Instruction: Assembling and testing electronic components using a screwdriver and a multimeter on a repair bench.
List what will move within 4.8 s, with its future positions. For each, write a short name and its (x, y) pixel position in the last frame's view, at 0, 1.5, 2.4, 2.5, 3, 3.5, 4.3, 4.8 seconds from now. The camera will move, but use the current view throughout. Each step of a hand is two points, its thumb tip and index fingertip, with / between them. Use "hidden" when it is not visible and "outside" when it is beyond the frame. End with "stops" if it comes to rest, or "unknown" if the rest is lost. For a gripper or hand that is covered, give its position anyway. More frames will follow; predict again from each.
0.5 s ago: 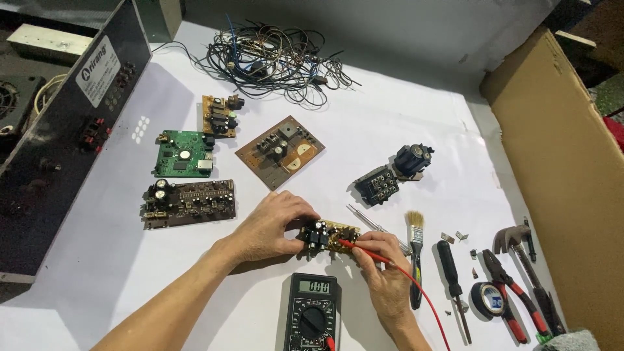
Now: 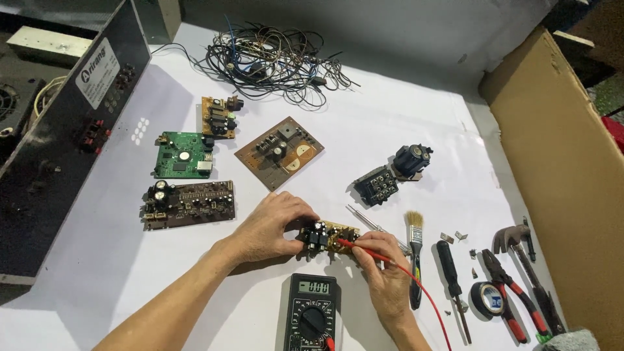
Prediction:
red multimeter test probe: (362, 250) (353, 258) (350, 257) (350, 256) (360, 251) (355, 256) stops
right hand: (356, 249)/(354, 245) (343, 254)/(343, 250) (340, 255)/(340, 249) (341, 254)/(340, 249) (353, 248)/(356, 242) (347, 253)/(349, 249) (346, 253)/(348, 251) (342, 254)/(343, 249)

